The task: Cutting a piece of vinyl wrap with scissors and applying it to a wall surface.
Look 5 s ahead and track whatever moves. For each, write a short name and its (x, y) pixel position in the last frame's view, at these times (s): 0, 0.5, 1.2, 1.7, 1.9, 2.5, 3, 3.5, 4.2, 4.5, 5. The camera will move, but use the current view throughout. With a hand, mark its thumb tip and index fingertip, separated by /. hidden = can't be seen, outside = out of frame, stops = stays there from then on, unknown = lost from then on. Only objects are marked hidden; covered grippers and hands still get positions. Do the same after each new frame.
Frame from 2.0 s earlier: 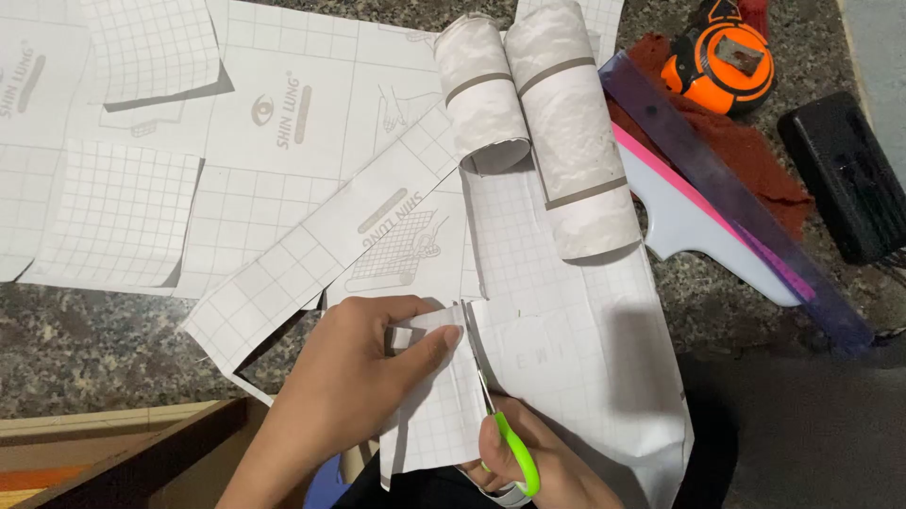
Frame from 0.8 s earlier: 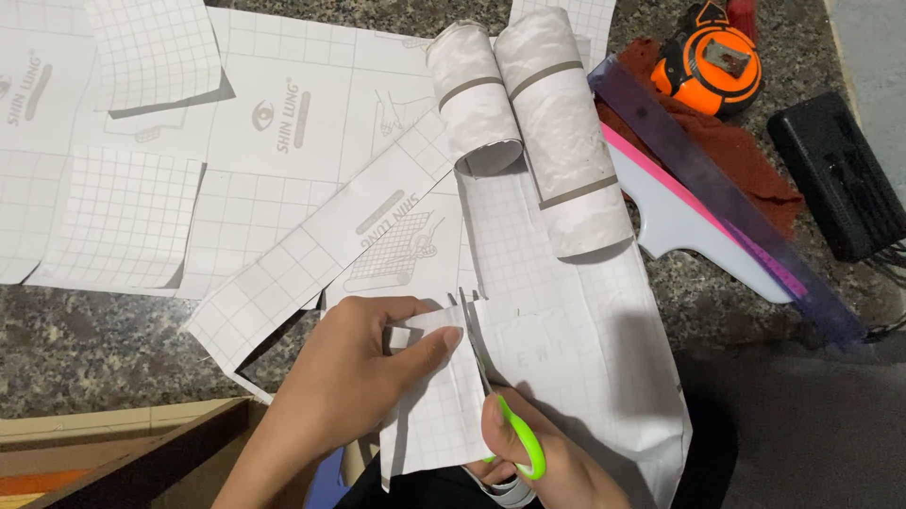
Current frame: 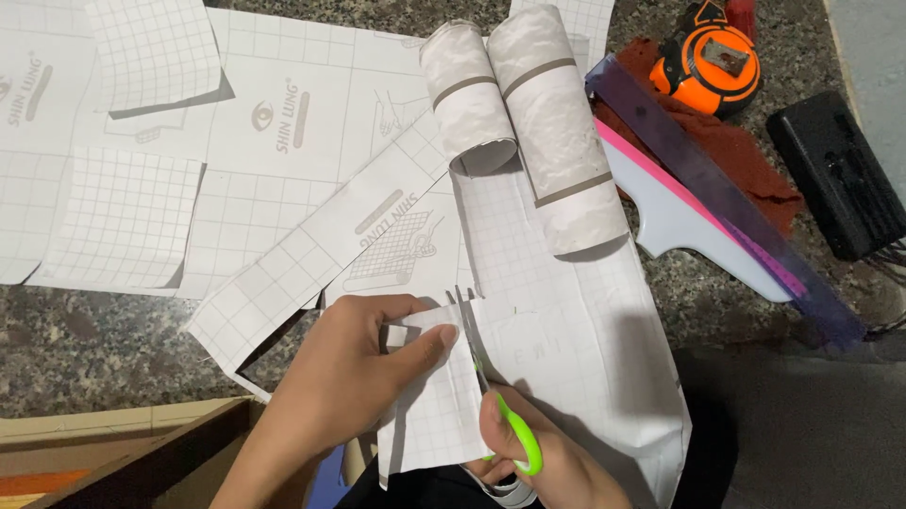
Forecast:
small marble-pattern vinyl piece with grid backing: (430, 396) (431, 395) (434, 396) (434, 398) (437, 397) (439, 399) (445, 399) stops
left hand: (448, 328)/(437, 360) (454, 332)/(438, 351) (453, 332)/(434, 357) (450, 332)/(434, 366) (452, 324)/(437, 359) (454, 326)/(441, 366) (451, 321)/(454, 355) (453, 320)/(456, 346) (453, 319)/(454, 343) (452, 323)/(457, 336) (451, 321)/(451, 348)
right hand: (480, 398)/(472, 423) (482, 394)/(510, 432) (482, 398)/(487, 422) (475, 396)/(491, 430) (476, 392)/(481, 432) (484, 392)/(493, 423) (475, 392)/(508, 426) (487, 392)/(471, 411) (477, 400)/(501, 434) (481, 400)/(493, 436) (475, 405)/(455, 391)

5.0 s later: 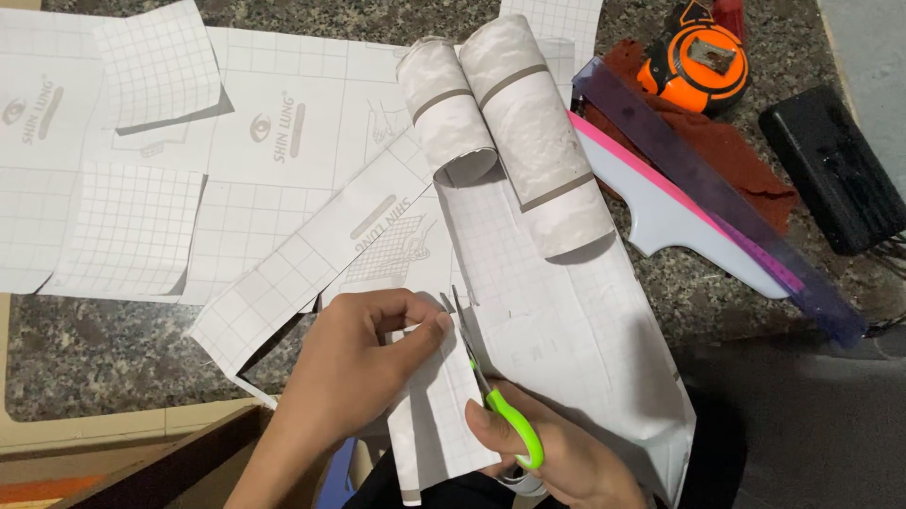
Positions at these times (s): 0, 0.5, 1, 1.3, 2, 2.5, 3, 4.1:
green-handled scissors: (486, 386) (484, 390) (483, 393) (482, 392) (481, 391) (477, 383) (494, 368) (481, 234)
small marble-pattern vinyl piece with grid backing: (439, 403) (439, 407) (439, 409) (435, 408) (434, 406) (431, 407) (400, 400) outside
left hand: (442, 320)/(442, 346) (436, 324)/(449, 341) (440, 322)/(445, 348) (439, 324)/(446, 345) (437, 324)/(441, 348) (434, 325)/(439, 346) (378, 315)/(394, 328) (401, 480)/(385, 452)
right hand: (469, 403)/(451, 391) (465, 408)/(462, 403) (462, 411)/(471, 414) (461, 405)/(450, 405) (465, 399)/(456, 404) (465, 395)/(455, 407) (462, 379)/(482, 397) (513, 297)/(520, 224)

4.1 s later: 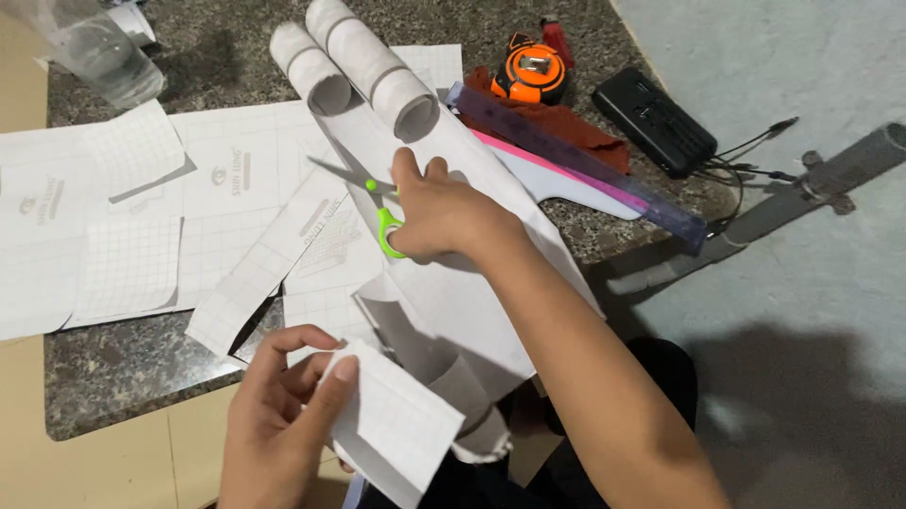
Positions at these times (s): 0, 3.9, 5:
green-handled scissors: (375, 198) (654, 308) (654, 308)
small marble-pattern vinyl piece with grid backing: (389, 420) outside outside
right hand: (409, 237)/(408, 191) outside outside

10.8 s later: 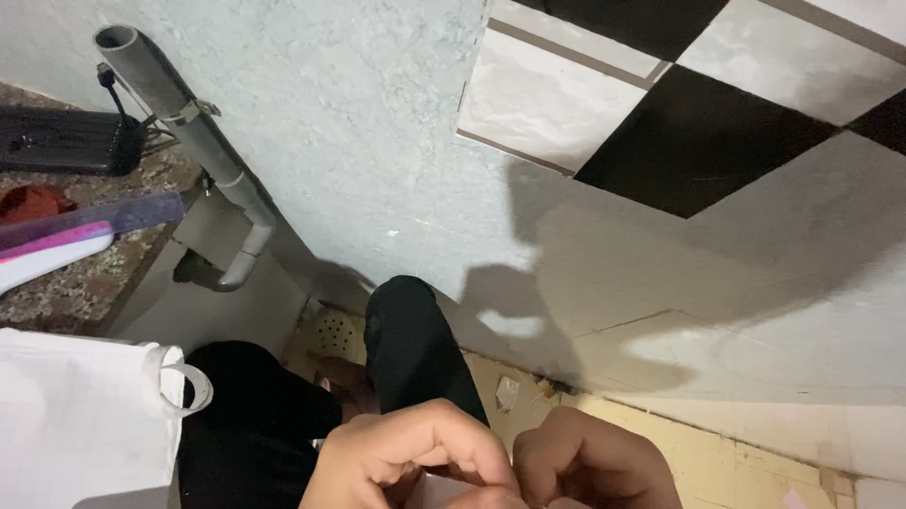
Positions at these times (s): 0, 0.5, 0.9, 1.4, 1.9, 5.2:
small marble-pattern vinyl piece with grid backing: (439, 493) (438, 493) (437, 493) (439, 495) (437, 497) outside
left hand: (515, 492)/(504, 495) (519, 481)/(506, 494) (519, 481)/(501, 491) (523, 483)/(505, 498) (513, 484)/(508, 490) outside

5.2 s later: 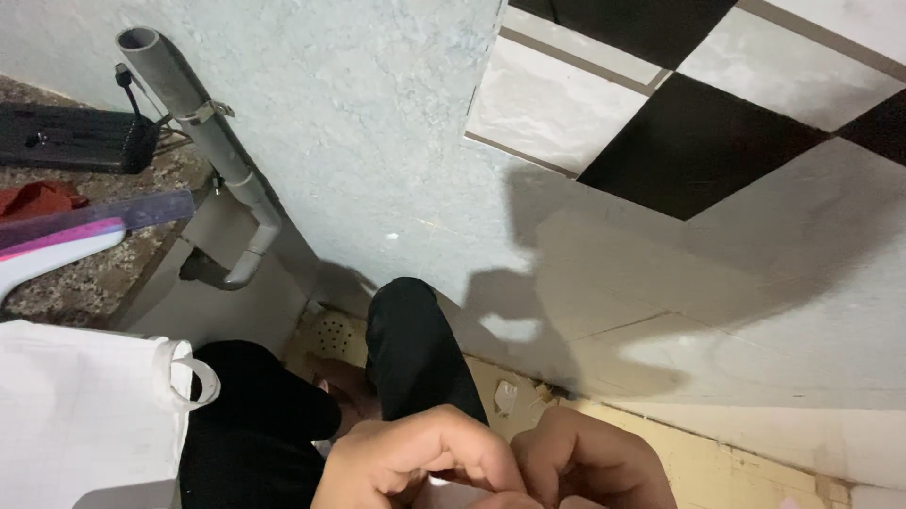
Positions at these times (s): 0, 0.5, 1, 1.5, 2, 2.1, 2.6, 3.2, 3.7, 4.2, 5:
left hand: (524, 502)/(510, 491) (521, 500)/(512, 491) (526, 498)/(515, 493) (520, 499)/(510, 491) (524, 484)/(517, 497) (535, 468)/(520, 507) (541, 472)/outside (555, 467)/outside (546, 498)/outside (542, 494)/outside (544, 492)/(522, 508)

